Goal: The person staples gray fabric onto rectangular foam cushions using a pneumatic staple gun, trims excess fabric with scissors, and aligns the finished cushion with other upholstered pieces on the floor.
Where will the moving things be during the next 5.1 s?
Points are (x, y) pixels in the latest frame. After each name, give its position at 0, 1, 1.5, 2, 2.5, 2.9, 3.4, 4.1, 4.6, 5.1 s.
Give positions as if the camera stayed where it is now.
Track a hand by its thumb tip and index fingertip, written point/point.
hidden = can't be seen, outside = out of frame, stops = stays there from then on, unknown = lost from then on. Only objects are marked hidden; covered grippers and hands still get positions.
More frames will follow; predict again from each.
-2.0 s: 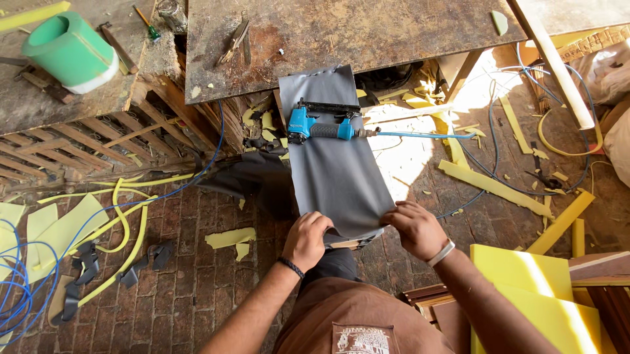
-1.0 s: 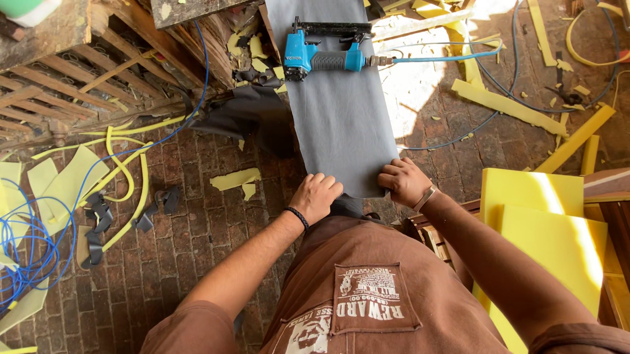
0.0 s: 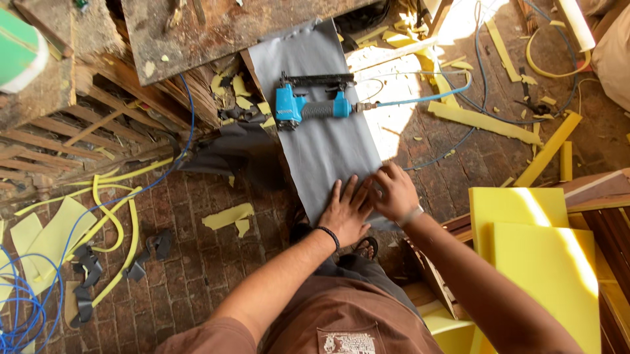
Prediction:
blue pneumatic staple gun: (307, 100) (397, 281) (368, 282) (389, 293) (475, 273) (281, 89) outside outside outside (21, 4)
gray upholstery fabric sheet: (320, 133) (315, 137) (314, 134) (317, 134) (324, 110) stops
left hand: (367, 227)/(378, 190) (350, 237)/(370, 204) (330, 238)/(364, 200) (328, 244)/(366, 203) (342, 238)/(369, 203) (299, 187)/(304, 171) (109, 149)/(106, 144) (3, 80)/(5, 77) outside outside
right hand: (369, 189)/(368, 176) (379, 275)/(395, 261) (346, 269)/(352, 257) (377, 284)/(374, 266) (449, 269)/(461, 254) (337, 99)/(308, 73) (18, 120)/outside (84, 3)/outside (52, 0)/outside (50, 17)/(58, 15)

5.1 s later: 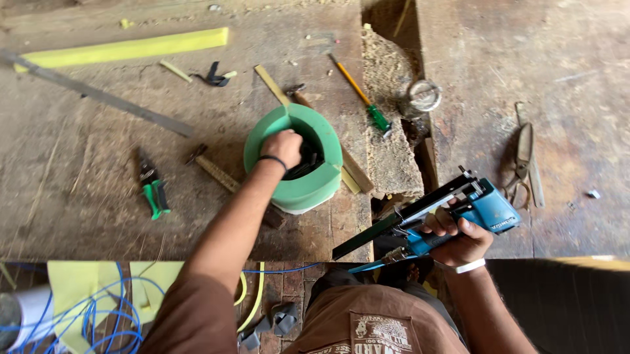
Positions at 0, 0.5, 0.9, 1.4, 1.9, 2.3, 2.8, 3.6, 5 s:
blue pneumatic staple gun: (458, 214) (482, 254) (540, 300) (608, 312) (578, 295) (554, 262) (567, 246) stops
strip of staples: hidden (467, 231) (543, 271) hidden hidden hidden hidden hidden hidden
left hand: (297, 144)/(298, 143) (462, 225)/(455, 219) (529, 270)/(519, 259) (493, 244)/(501, 255) (544, 252)/(543, 267) (523, 236)/(499, 248) (456, 273)/(460, 223) (415, 270)/(420, 218) (415, 274)/(424, 221)
right hand: (465, 223)/(452, 205) (489, 268)/(477, 242) (551, 318)/(542, 289) (629, 327)/(612, 301) (590, 304)/(571, 300) (563, 260)/(558, 261) (578, 278)/(573, 271) outside outside

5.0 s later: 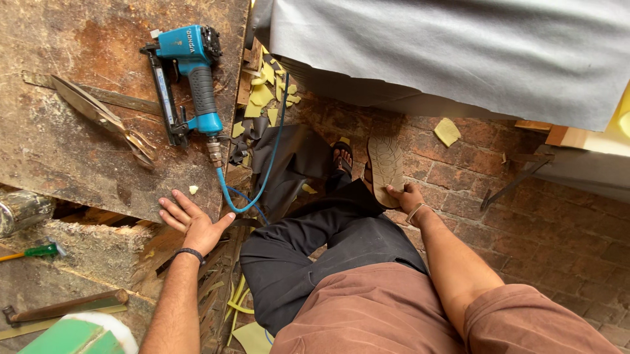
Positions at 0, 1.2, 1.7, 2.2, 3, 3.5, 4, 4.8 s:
blue pneumatic staple gun: (189, 79) (190, 64) outside (547, 43) (546, 55) (554, 27) stops
gray upholstery fabric sheet: (443, 54) (443, 54) (443, 54) (443, 54) (443, 54) (470, 2) outside (468, 5)
left hand: (234, 216)/(172, 193) (232, 100)/(170, 63) (265, 85)/(231, 10) (471, 90)/(526, 21) (477, 110)/(516, 36) (615, 20)/outside (611, 12)/(605, 10) (597, 20)/(590, 14)
right hand: (386, 183)/(392, 183) (324, 133)/(325, 119) (484, 133)/(478, 121) outside outside outside outside (616, 18)/(605, 20)

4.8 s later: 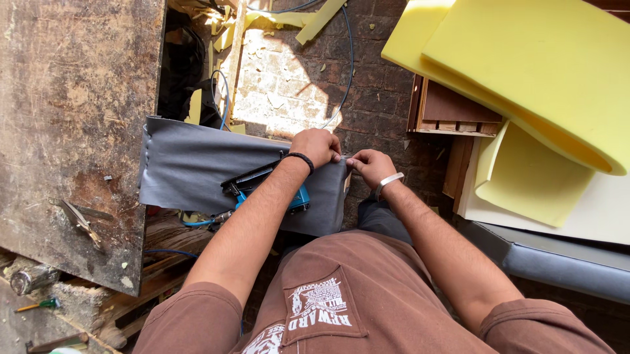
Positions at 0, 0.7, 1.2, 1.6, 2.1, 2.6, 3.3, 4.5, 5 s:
blue pneumatic staple gun: (264, 189) (274, 190) (380, 214) (399, 193) (368, 184) (369, 184) (363, 192) (361, 189) (390, 131)
gray upholstery fabric sheet: (234, 169) (228, 177) (228, 177) (239, 176) (235, 178) (234, 180) (232, 175) (242, 173) (228, 156)
left hand: (339, 159)/(338, 154) (284, 220)/(279, 186) (343, 230)/(356, 211) (344, 159)/(338, 152) (332, 164)/(326, 162) (331, 164)/(328, 163) (329, 159)/(325, 156) (337, 150)/(339, 149) (284, 186)/(279, 173)
right hand: (346, 159)/(349, 157) (308, 222)/(309, 225) (370, 208)/(367, 198) (387, 196)/(393, 196) (364, 189)/(356, 186) (363, 188)/(364, 192) (354, 203)/(358, 210) (353, 188)/(361, 192) (406, 108)/(387, 115)

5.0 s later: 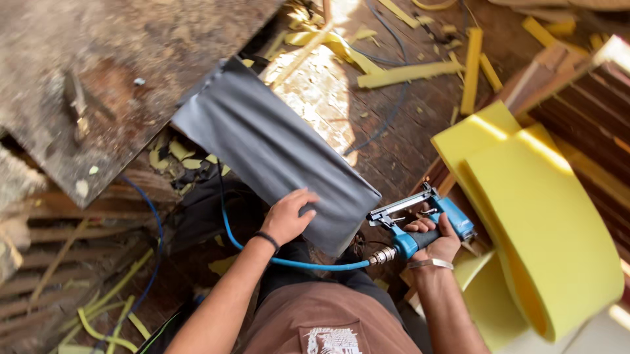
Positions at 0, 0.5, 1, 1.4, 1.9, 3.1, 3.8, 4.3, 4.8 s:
blue pneumatic staple gun: (425, 221) (269, 64) (200, 141) (253, 132) (241, 156) (241, 156) (241, 156) (241, 156) (265, 168)
gray upholstery fabric sheet: (278, 155) (278, 155) (278, 155) (228, 128) (215, 144) (207, 140) (210, 141) (216, 139) (224, 137)
left hand: (314, 211)/(317, 197) (175, 243)/(168, 239) (294, 212)/(273, 217) (293, 212)/(287, 232) (285, 234)/(283, 235) (276, 222)/(281, 232) (279, 225)/(277, 229) (278, 226)/(279, 229) (284, 216)/(285, 219)
right hand: (446, 212)/(427, 207) (282, 65)/(277, 79) (226, 136)/(191, 157) (283, 137)/(247, 145) (270, 184)/(253, 196) (263, 215)/(258, 213) (262, 218)/(257, 215) (259, 190)/(249, 188) (292, 156)/(265, 152)

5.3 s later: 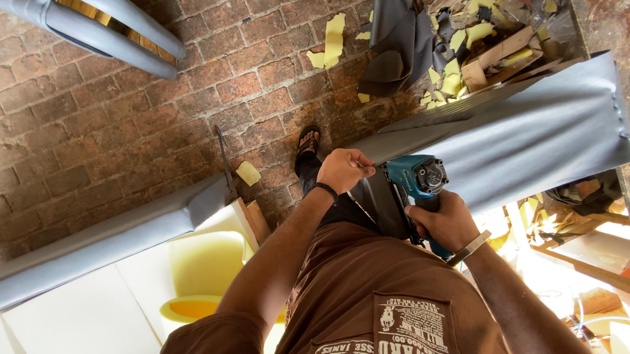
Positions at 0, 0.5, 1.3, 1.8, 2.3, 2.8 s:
blue pneumatic staple gun: (415, 192) (406, 194) (417, 185) (408, 187) (394, 251) (326, 217)
gray upholstery fabric sheet: (497, 143) (489, 145) (491, 139) (506, 151) (506, 151) (441, 199)
left hand: (374, 171)/(370, 167) (363, 179)/(369, 163) (359, 181)/(354, 175) (352, 172)/(353, 161) (352, 201)/(383, 209) (352, 186)/(379, 199)
right hand: (410, 209)/(418, 218) (404, 211)/(406, 216) (405, 201)/(416, 205) (392, 206)/(403, 201) (359, 263)/(404, 248) (301, 216)/(338, 215)

